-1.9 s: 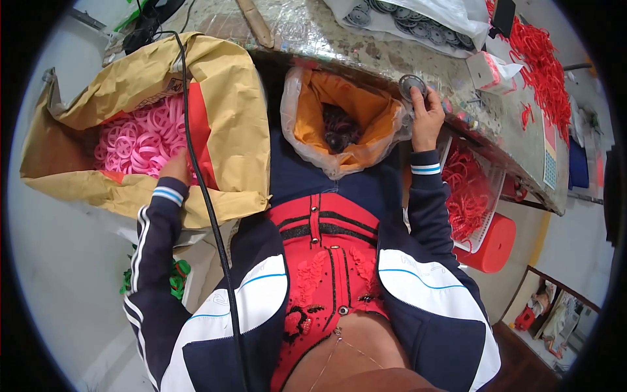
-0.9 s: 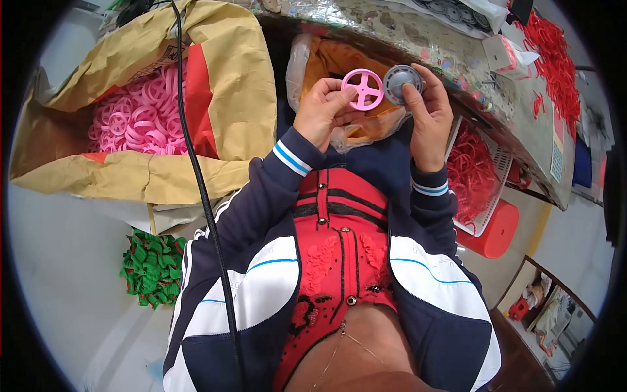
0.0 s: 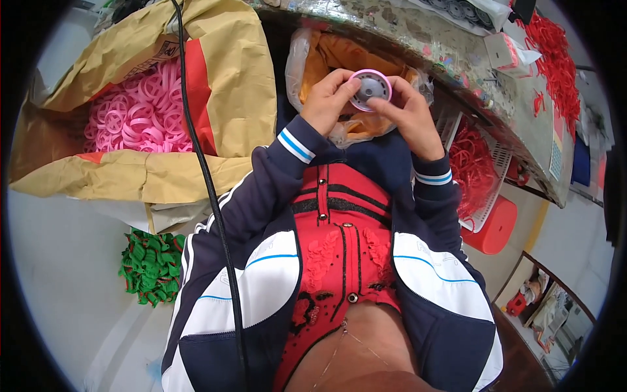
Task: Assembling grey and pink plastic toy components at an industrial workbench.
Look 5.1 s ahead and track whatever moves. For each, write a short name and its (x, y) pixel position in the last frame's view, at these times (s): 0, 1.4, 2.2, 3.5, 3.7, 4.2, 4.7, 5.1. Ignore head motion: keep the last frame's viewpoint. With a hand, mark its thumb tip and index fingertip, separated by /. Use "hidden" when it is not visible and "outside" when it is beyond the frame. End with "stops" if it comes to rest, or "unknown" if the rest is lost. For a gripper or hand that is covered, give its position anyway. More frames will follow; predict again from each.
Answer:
grey plastic disc: hidden (414, 23) (402, 89) (358, 91) (344, 105) hidden hidden hidden
pink plastic wheel: hidden (169, 185) (351, 99) (358, 87) (344, 100) hidden hidden hidden
left hand: (359, 87)/(363, 83) (164, 187)/(157, 155) (342, 89)/(353, 86) (361, 100)/(358, 76) (346, 119)/(341, 79) (180, 139)/(175, 123) (188, 155)/(184, 153) (198, 130)/(194, 130)
right hand: (372, 97)/(373, 90) (421, 23)/(421, 19) (413, 88)/(411, 71) (366, 88)/(366, 84) (353, 104)/(356, 97) outside outside (436, 19)/(436, 21)

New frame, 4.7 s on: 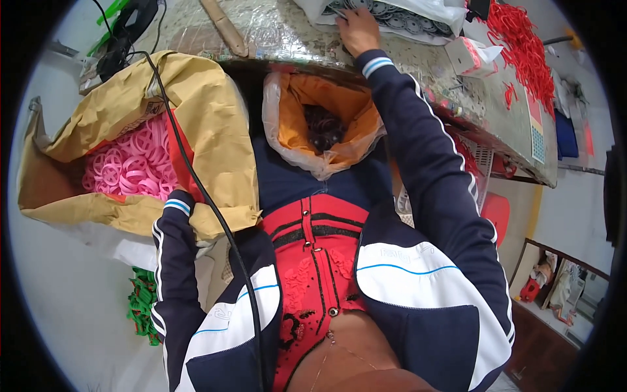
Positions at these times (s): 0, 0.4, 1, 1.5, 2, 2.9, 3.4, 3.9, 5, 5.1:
grey plastic disc: hidden (397, 61) (379, 99) (353, 140) (328, 140) (324, 141) hidden hidden hidden hidden
pink plastic wheel: hidden hidden (248, 236) (338, 152) (325, 138) (324, 139) hidden hidden hidden hidden
grey plastic disc: hidden hidden hidden hidden hidden hidden hidden (417, 36) (334, 148) (335, 145)
left hand: (189, 190)/(185, 187) (198, 167)/(194, 167) (244, 238)/(255, 234) (328, 149)/(336, 139) (318, 136)/(323, 128) (320, 153)/(313, 124) (176, 153)/(172, 149) (184, 166)/(176, 156) (311, 146)/(316, 135) (306, 142)/(313, 134)
right hand: (333, 19)/(340, 8) (395, 59)/(396, 59) (385, 98)/(388, 84) (359, 138)/(357, 122) (330, 140)/(335, 122) (328, 144)/(334, 139) (421, 20)/(427, 21) (410, 31)/(424, 28) (340, 146)/(338, 128) (339, 145)/(339, 126)

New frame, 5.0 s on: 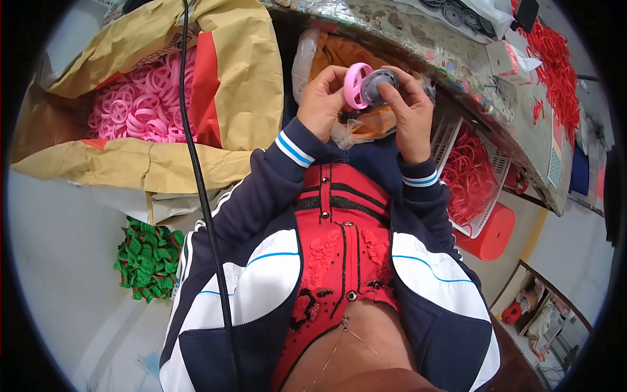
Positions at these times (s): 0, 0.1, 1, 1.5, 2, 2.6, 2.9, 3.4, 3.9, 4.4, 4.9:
grey plastic disc: hidden hidden hidden hidden (451, 10) (417, 68) (419, 74) (410, 65) (409, 63) (399, 70) (403, 83)
pink plastic wheel: hidden hidden hidden hidden hidden (264, 200) (367, 102) (405, 59) (396, 50) (392, 69) (402, 81)
left hand: (354, 79)/(359, 71) (350, 74)/(357, 69) (379, 95)/(381, 58) (187, 117)/(183, 107) (203, 98)/(201, 99) (253, 194)/(261, 182) (361, 104)/(363, 96) (399, 61)/(401, 50) (387, 56)/(388, 35) (375, 73)/(392, 71) (402, 88)/(403, 72)
right hand: (387, 85)/(385, 68) (385, 84)/(386, 66) (382, 82)/(387, 76) outside (461, 10)/(456, 14) (432, 67)/(432, 48) (433, 78)/(434, 55) (420, 67)/(422, 48) (426, 64)/(421, 55) (417, 65)/(414, 63) (415, 80)/(419, 72)

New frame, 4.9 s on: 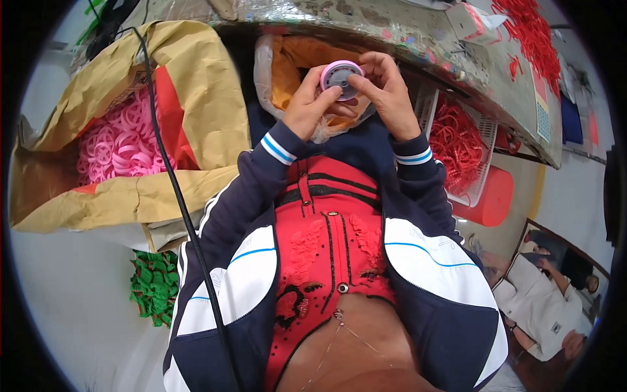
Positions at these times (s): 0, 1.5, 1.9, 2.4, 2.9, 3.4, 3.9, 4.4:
pink plastic wheel: hidden hidden hidden hidden hidden (121, 112) (293, 84) (408, 60)
left hand: (340, 87)/(342, 69) (136, 120)/(146, 96) (210, 68)/(201, 66) (218, 43)/(209, 45) (151, 78)/(145, 86) (102, 126)/(96, 114) (281, 78)/(281, 77) (407, 44)/(406, 49)
right hand: (355, 75)/(360, 65) (466, 30)/(472, 26) (476, 39)/(482, 31) (479, 41)/(484, 27) (479, 45)/(486, 25) (451, 7)/(461, 2) outside outside

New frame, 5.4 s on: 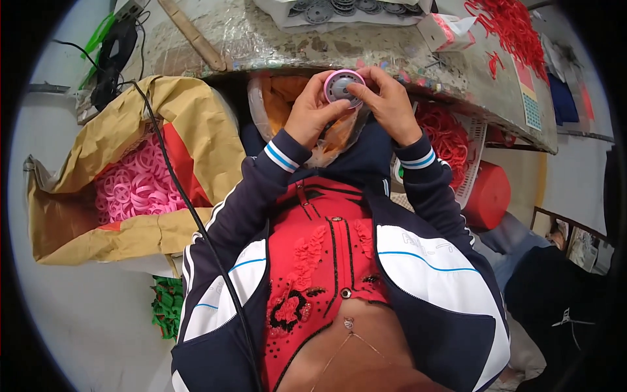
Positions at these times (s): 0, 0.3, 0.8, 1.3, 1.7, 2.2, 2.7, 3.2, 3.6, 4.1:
pink plastic wheel: (344, 87) (329, 109) hidden hidden hidden hidden hidden hidden hidden hidden
grey plastic disc: (344, 90) (330, 115) hidden hidden hidden hidden hidden hidden hidden hidden
grey plastic disc: hidden hidden hidden hidden outside outside (348, 11) (363, 25) (333, 39) (334, 36)
pink plastic wheel: hidden hidden hidden hidden hidden hidden (277, 75) (160, 159) (286, 146) (321, 70)
left hand: (341, 93)/(341, 77) (328, 126)/(323, 97) (178, 157)/(177, 151) (131, 214)/(121, 206) (164, 169)/(161, 162) (136, 186)/(123, 176) (219, 20)/(215, 8) (130, 150)/(127, 143) (265, 122)/(261, 116) (311, 39)/(313, 37)
right hand: (351, 87)/(353, 79) (331, 118)/(338, 101) (340, 11)/(341, 6) (322, 22)/(337, 12) outside outside (364, 3)/(360, 1) (373, 22)/(368, 22) (344, 35)/(341, 28) (345, 36)/(348, 25)

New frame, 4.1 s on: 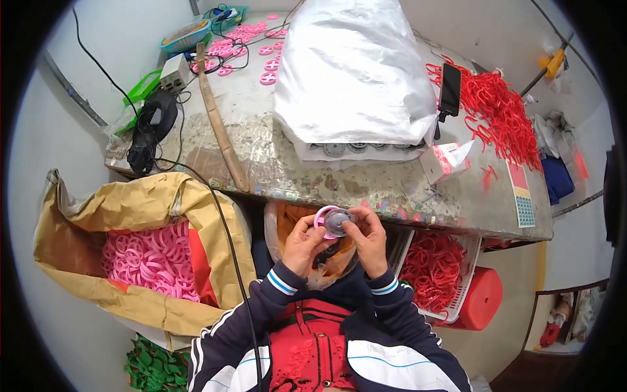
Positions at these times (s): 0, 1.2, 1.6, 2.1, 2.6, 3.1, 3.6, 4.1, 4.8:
grey plastic disc: (338, 222) (324, 249) (329, 243) hidden hidden hidden hidden hidden hidden
pink plastic wheel: (328, 222) (317, 232) (325, 230) (323, 250) (323, 250) (323, 250) (323, 250) (323, 250) hidden
grey plastic disc: hidden hidden hidden (361, 177) (356, 177) (355, 182) (360, 186) (324, 225) (330, 248)
pink plastic wheel: hidden hidden hidden hidden hidden hidden hidden (232, 259) (226, 303)
left hand: (321, 227)/(323, 218) (327, 258)/(319, 240) (328, 252)/(324, 234) (181, 272)/(186, 277) (182, 259)/(177, 255) (183, 262)/(181, 259) (142, 274)/(138, 270) (219, 266)/(220, 252) (227, 310)/(218, 302)
right hand: (346, 224)/(350, 212) (335, 243)/(335, 235) (335, 154)/(346, 142) (362, 175)/(369, 169) (358, 178)/(365, 172) (358, 182)/(365, 175) (357, 186)/(364, 175) (338, 224)/(334, 218) (341, 246)/(337, 236)

